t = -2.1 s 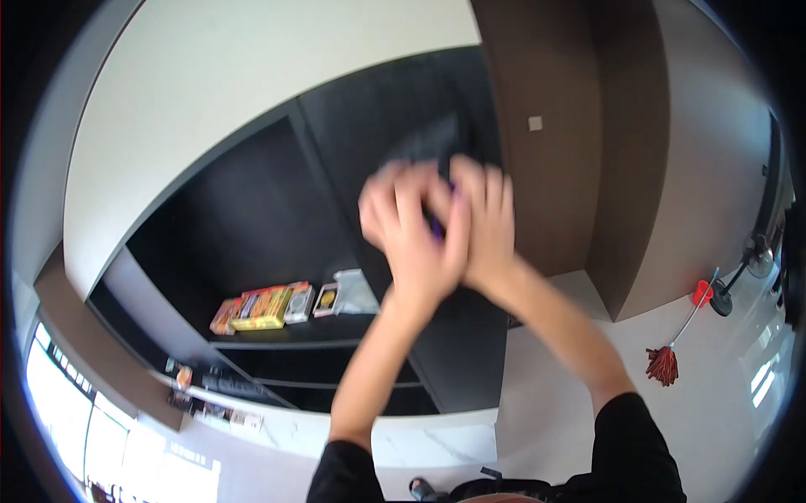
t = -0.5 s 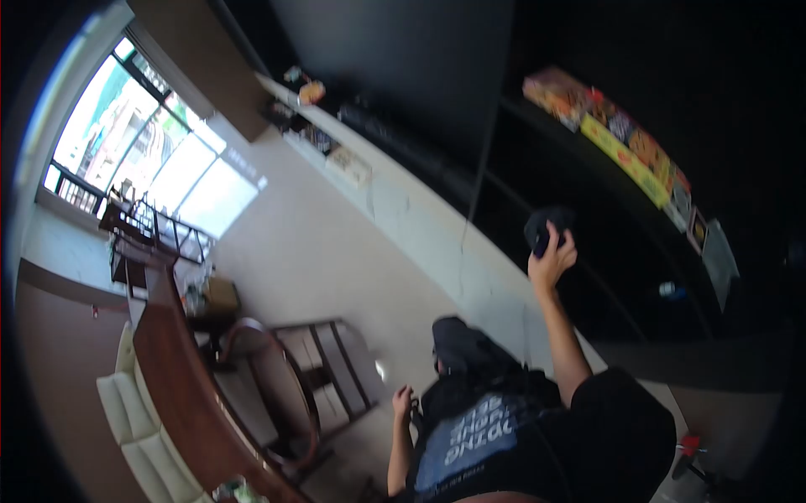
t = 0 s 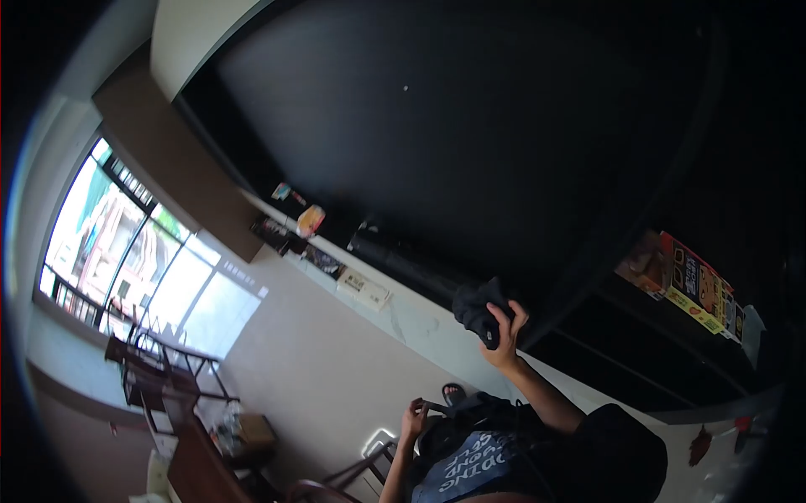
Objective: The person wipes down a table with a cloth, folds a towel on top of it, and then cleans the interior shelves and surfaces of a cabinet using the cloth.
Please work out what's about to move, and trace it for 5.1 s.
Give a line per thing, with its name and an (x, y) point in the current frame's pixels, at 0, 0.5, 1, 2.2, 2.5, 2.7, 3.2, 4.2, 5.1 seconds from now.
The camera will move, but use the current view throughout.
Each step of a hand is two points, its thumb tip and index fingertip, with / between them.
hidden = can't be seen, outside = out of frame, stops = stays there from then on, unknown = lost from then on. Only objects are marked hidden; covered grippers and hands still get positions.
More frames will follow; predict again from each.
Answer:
gray and purple cloth: (482, 309) (570, 132) (348, 91) (445, 221) (440, 213) (413, 201) (417, 207) (430, 142) (467, 83)
left hand: (427, 404)/(420, 399) (388, 339)/(387, 339) (321, 320)/(322, 321) (426, 191)/(433, 168) (434, 191)/(445, 174) (401, 170)/(394, 157) (389, 182)/(413, 177) (382, 68)/(383, 48) (421, 26)/(411, 19)
right hand: (486, 327)/(490, 304) (561, 138)/(594, 131) (347, 105)/(336, 88) (464, 184)/(483, 172) (447, 212)/(449, 177) (468, 196)/(477, 163) (429, 193)/(436, 172) (509, 95)/(507, 70) (499, 50)/(514, 37)

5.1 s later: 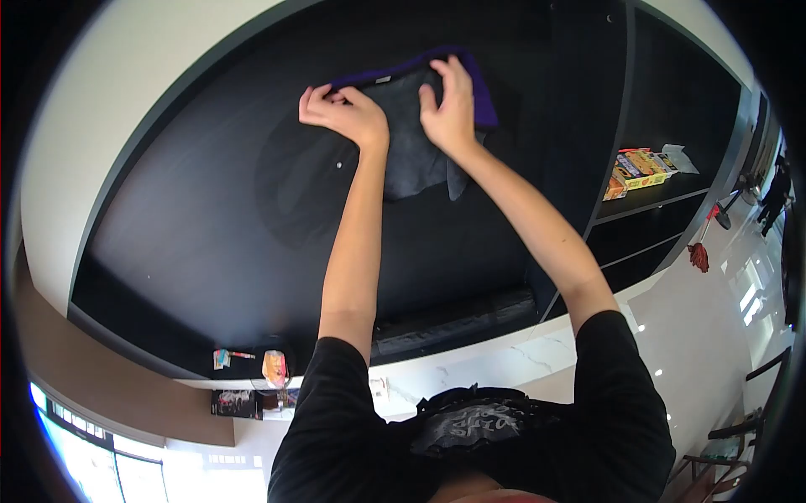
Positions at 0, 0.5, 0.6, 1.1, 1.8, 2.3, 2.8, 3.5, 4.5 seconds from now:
gray and purple cloth: (408, 128) (436, 133) (446, 135) (479, 85) (452, 79) (360, 90) (216, 166) (163, 210) (137, 237)
left hand: (337, 91)/(329, 85) (411, 114)/(419, 97) (417, 132)/(434, 112) (452, 76)/(477, 64) (430, 73)/(445, 53) (340, 81)/(321, 43) (212, 158)/(193, 129) (157, 200)/(140, 181) (130, 228)/(122, 211)
right hand: (423, 86)/(433, 69) (423, 98)/(432, 75) (434, 97)/(441, 72) (478, 48)/(490, 27) (462, 29)/(472, 18) (361, 48)/(368, 24) (209, 130)/(210, 109) (152, 180)/(149, 166) (125, 211)/(123, 201)

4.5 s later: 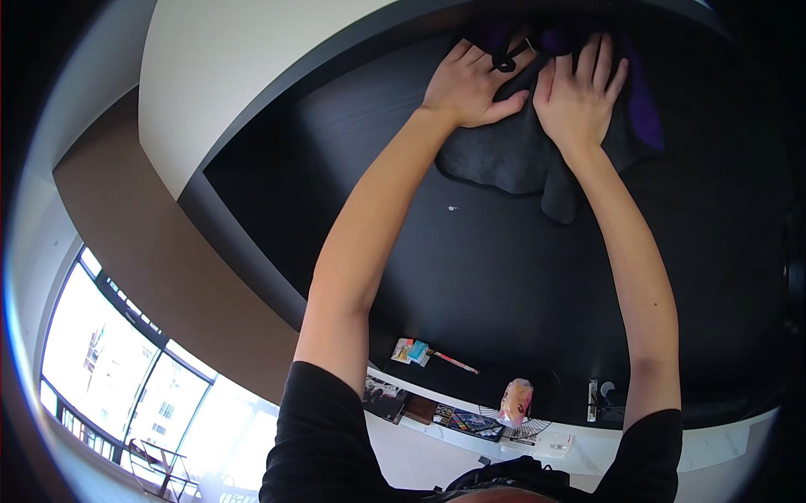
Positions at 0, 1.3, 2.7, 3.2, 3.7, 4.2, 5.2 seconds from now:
gray and purple cloth: (534, 123) (351, 152) (344, 225) (356, 235) (430, 209) (561, 206) (699, 232)
left hand: (524, 97)/(533, 55) (339, 136)/(330, 105) (327, 212)/(319, 196) (342, 223)/(330, 206) (410, 185)/(397, 163) (551, 177)/(535, 160) (690, 205)/(680, 172)
right hand: (550, 61)/(563, 43) (345, 115)/(354, 99) (327, 216)/(322, 202) (341, 228)/(333, 212) (411, 192)/(404, 167) (554, 184)/(559, 164) (697, 218)/(704, 191)

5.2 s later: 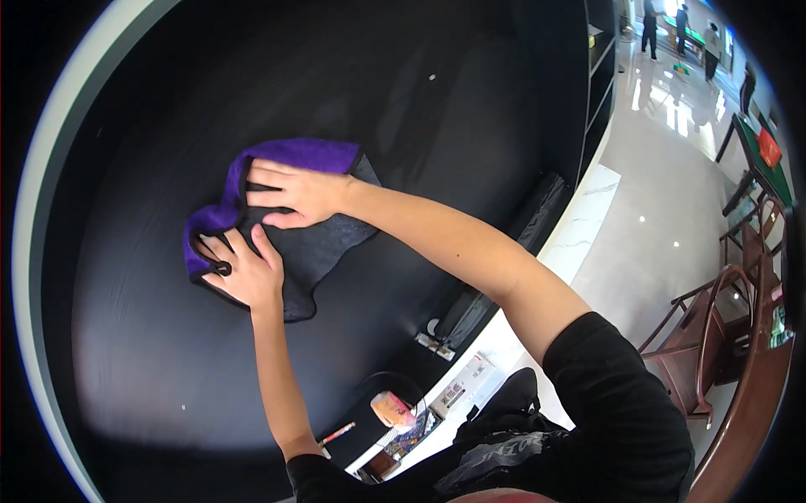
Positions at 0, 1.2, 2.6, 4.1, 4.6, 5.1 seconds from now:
gray and purple cloth: (285, 226) (449, 80) (510, 81) (515, 152) (450, 90) (426, 83)
left hand: (254, 223)/(220, 217) (426, 72)/(404, 56) (509, 77)/(500, 65) (517, 158)/(510, 155) (433, 79)/(409, 63) (383, 46)/(364, 24)
right hand: (268, 223)/(246, 203) (437, 78)/(427, 55) (506, 76)/(509, 63) (513, 153)/(510, 141) (440, 66)/(435, 47) (402, 32)/(398, 8)

